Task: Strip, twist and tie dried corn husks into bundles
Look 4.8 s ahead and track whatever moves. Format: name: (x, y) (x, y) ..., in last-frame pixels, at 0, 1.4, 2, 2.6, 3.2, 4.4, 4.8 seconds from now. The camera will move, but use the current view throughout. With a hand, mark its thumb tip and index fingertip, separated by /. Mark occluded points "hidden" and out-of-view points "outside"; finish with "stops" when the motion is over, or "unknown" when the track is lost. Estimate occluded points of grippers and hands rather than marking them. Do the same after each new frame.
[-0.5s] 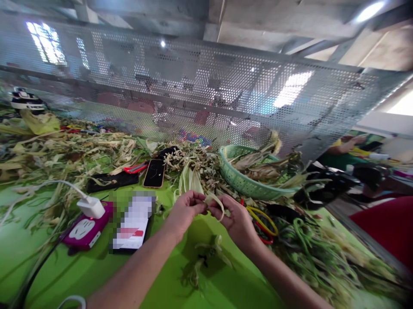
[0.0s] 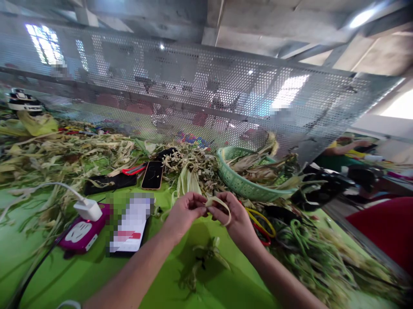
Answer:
narrow corn husk strip: (219, 203) (216, 202) (208, 202) (217, 200) (210, 203) (209, 205) (216, 206)
left hand: (210, 209)/(207, 202) (210, 207)/(210, 210) (206, 208)/(206, 210) (211, 210)/(209, 213) stops

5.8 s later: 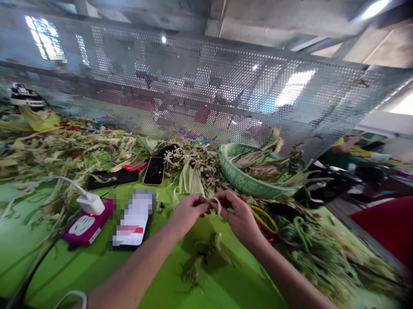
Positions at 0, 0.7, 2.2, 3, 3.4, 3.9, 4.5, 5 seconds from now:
narrow corn husk strip: (216, 203) (214, 203) (214, 202) (211, 208) (222, 206) (223, 205) (228, 203) (228, 209)
left hand: (213, 204)/(211, 207) (211, 203)/(209, 205) (208, 198)/(207, 200) (212, 202)/(209, 204) (214, 210)/(212, 208) (213, 217)/(212, 212) (217, 220)/(216, 218) (225, 228)/(227, 227)
right hand: (214, 203)/(214, 204) (212, 203)/(214, 205) (219, 194)/(218, 204) (213, 204)/(214, 205) (214, 202)/(216, 204) (215, 203)/(217, 205) (226, 196)/(228, 200) (237, 190)/(237, 195)

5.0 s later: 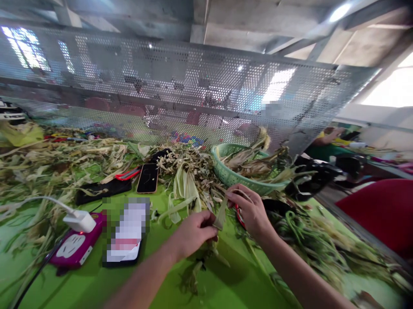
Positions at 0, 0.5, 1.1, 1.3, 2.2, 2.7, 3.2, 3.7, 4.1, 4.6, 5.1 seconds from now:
pale curled corn husk strip: (180, 206) (180, 206) (180, 206) (180, 206) (213, 199) (202, 203) (197, 203) (195, 201) (210, 210) (210, 216) (210, 212)
wide pale corn husk: (189, 186) (189, 186) (189, 186) (199, 183) (204, 189) stops
left hand: (220, 231)/(222, 231) (223, 239)/(228, 243) (227, 247)/(230, 249) (233, 256)/(235, 255) (205, 204)/(207, 204) (209, 207)/(211, 213) (205, 205)/(202, 205) (202, 202)/(202, 203) (215, 214)/(216, 212) (219, 219)/(220, 217) (216, 218)/(217, 217)
right hand: (229, 192)/(229, 197) (235, 190)/(234, 178) (202, 205)/(199, 207) (214, 195)/(211, 194) (218, 191)/(219, 194) (216, 216)/(209, 215) (233, 209)/(226, 206) (227, 206)/(225, 208) (231, 206)/(224, 207) (218, 211)/(219, 213) (226, 201)/(229, 205)

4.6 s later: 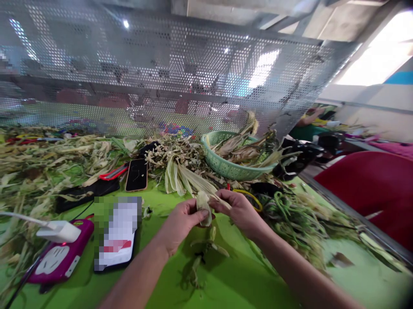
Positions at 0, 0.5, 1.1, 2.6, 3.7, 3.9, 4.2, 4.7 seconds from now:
pale curled corn husk strip: (204, 206) (204, 202) (207, 205) (210, 202) (197, 199) (199, 197) (197, 203) (205, 192)
left hand: (212, 210)/(213, 207) (209, 208)/(210, 207) (216, 213)/(213, 211) (211, 214)/(215, 219) (205, 203)/(200, 206) (205, 204)/(201, 202) (206, 206)/(200, 204) (208, 206)/(203, 202)
right hand: (211, 201)/(212, 203) (218, 191)/(221, 194) (216, 195)/(219, 195) (216, 197)/(215, 199) (204, 212)/(205, 213) (206, 210)/(206, 211) (206, 210)/(206, 212) (206, 208)/(211, 209)

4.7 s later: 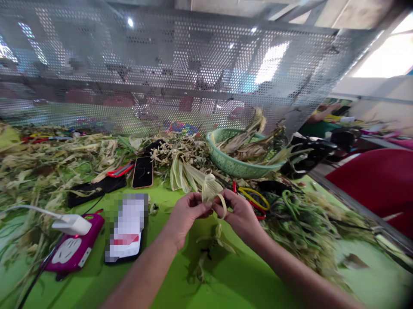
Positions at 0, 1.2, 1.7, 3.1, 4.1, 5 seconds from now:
pale curled corn husk strip: (210, 190) (209, 193) (215, 197) (211, 194) (213, 192) (217, 200)
left hand: (215, 203)/(209, 200) (209, 205)/(205, 200) (215, 207)/(209, 201) (210, 205)/(208, 203) (210, 203)/(209, 207) (216, 206)/(212, 209)

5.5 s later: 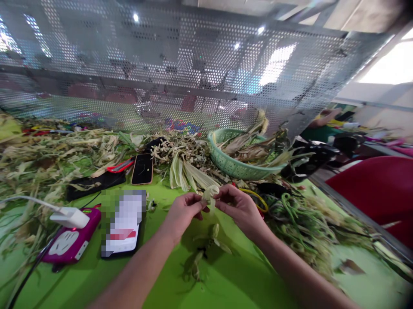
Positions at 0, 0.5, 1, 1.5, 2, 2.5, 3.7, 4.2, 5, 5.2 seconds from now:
pale curled corn husk strip: (210, 196) (208, 202) (203, 201) (208, 204) (214, 200) (215, 201) (208, 201) (204, 201) (205, 195) (205, 192)
left hand: (210, 201)/(209, 202) (203, 195)/(200, 197) (198, 192)/(196, 193) (200, 195)/(202, 195) (211, 204)/(210, 196) (210, 208)/(209, 197) (213, 205)/(207, 199) (206, 198)/(201, 196) stops
right hand: (215, 201)/(216, 198) (215, 206)/(213, 207) (212, 210)/(212, 211) (211, 206)/(213, 203) (213, 204)/(211, 199) (215, 204)/(213, 200) (210, 204)/(212, 197) (211, 205)/(213, 204) (212, 207)/(207, 202) (209, 217)/(204, 204)

